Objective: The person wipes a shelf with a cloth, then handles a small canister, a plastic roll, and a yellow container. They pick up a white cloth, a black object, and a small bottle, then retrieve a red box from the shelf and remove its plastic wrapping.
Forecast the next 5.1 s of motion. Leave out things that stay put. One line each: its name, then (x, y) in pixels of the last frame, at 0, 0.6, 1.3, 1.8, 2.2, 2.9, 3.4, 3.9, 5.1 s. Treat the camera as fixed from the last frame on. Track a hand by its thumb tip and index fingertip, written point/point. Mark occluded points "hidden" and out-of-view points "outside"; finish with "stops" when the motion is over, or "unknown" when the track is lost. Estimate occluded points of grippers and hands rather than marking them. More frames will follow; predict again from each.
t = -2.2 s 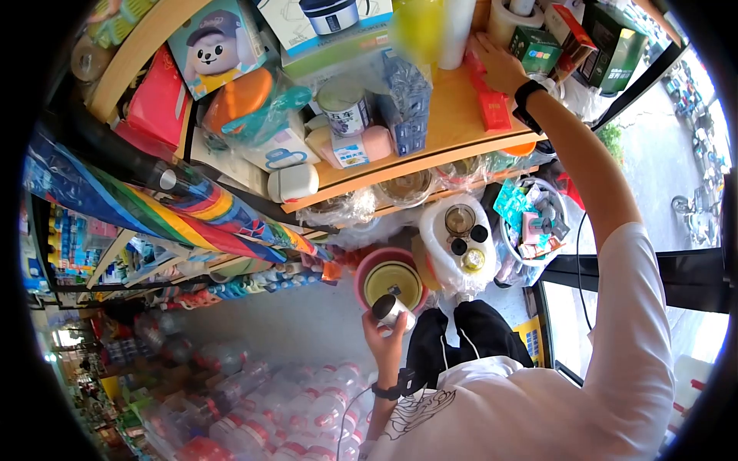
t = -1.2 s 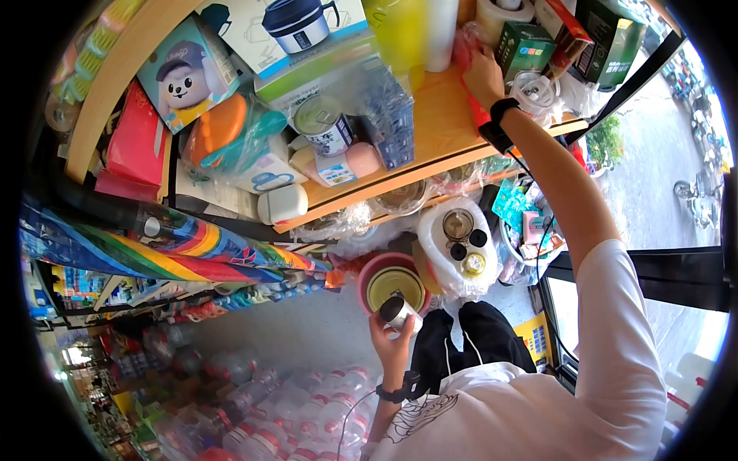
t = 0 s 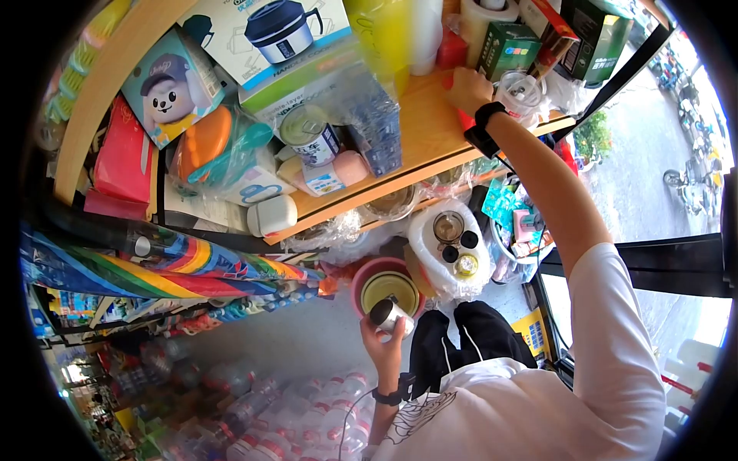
small canister with black lid: (391, 317) (387, 313) (378, 310) (378, 311) (385, 308) (460, 189) (455, 177) (456, 179) (444, 209)
left hand: (403, 318)/(379, 310) (396, 313)/(375, 306) (386, 310)/(364, 303) (385, 311)/(364, 304) (395, 308)/(373, 300) (478, 199)/(444, 165) (473, 186)/(440, 158) (472, 187)/(442, 162) (458, 215)/(432, 193)
right hand: (453, 82)/(457, 78) (462, 49)/(465, 42) (441, 39)/(448, 25) (439, 42)/(452, 27) (446, 54)/(452, 27) (445, 37)/(467, 20) (449, 31)/(470, 19) (446, 35)/(461, 15) (435, 41)/(460, 24)

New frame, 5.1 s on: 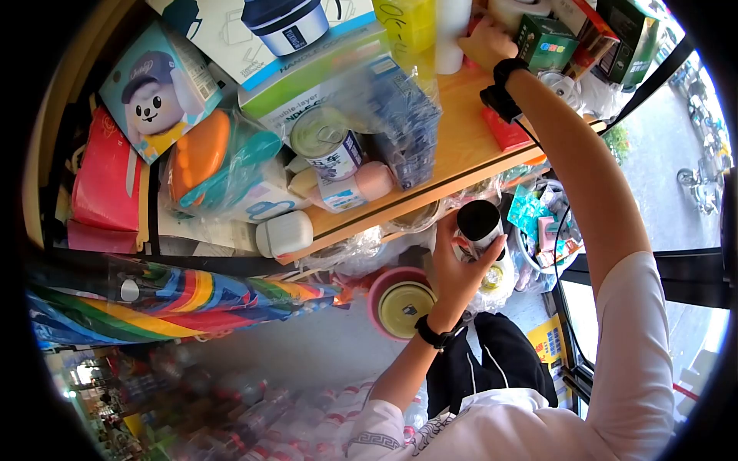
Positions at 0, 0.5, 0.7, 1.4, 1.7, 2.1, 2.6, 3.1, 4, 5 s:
small canister with black lid: (480, 226) (473, 241) (470, 247) (489, 179) (474, 149) (463, 139) stops
plastic-wrapped red box pack: (474, 37) (477, 34) (478, 35) (482, 50) (488, 52) (512, 55) (541, 260) (517, 300) (518, 303) (518, 308)
left hand: (499, 236)/(470, 210) (491, 251)/(460, 224) (486, 257)/(456, 232) (507, 188)/(469, 164) (496, 152)/(456, 132) (489, 151)/(445, 128) (507, 282)/(503, 246) (491, 298)/(494, 287) (502, 308)/(488, 293) (499, 304)/(498, 293)
right hand: (461, 36)/(486, 18) (460, 39)/(493, 29) (464, 40)/(490, 32) (473, 49)/(491, 43) (483, 54)/(503, 45) (515, 66)/(536, 36) (549, 290)/(566, 245) (524, 316)/(531, 287) (530, 312)/(533, 293) (521, 325)/(531, 310)

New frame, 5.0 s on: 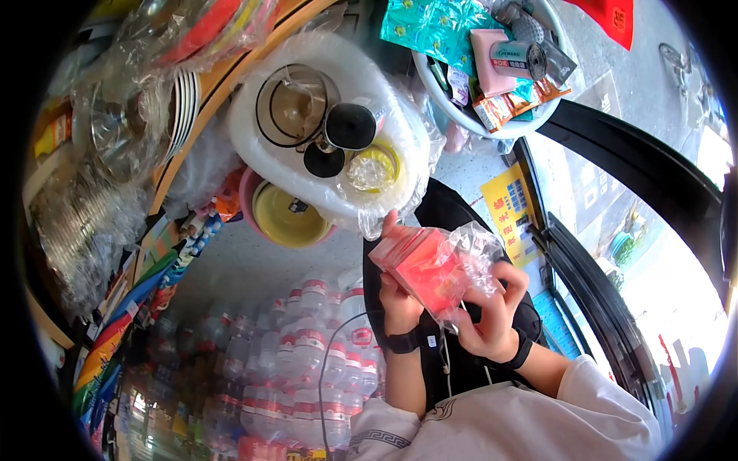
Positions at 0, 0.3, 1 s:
plastic-wrapped red box pack: (429, 267) (433, 268) (410, 290)
left hand: (374, 271)/(387, 212) (395, 244)/(407, 213) (385, 255)/(404, 214)
right hand: (438, 307)/(459, 281) (450, 322)/(439, 312) (452, 383)/(455, 369)

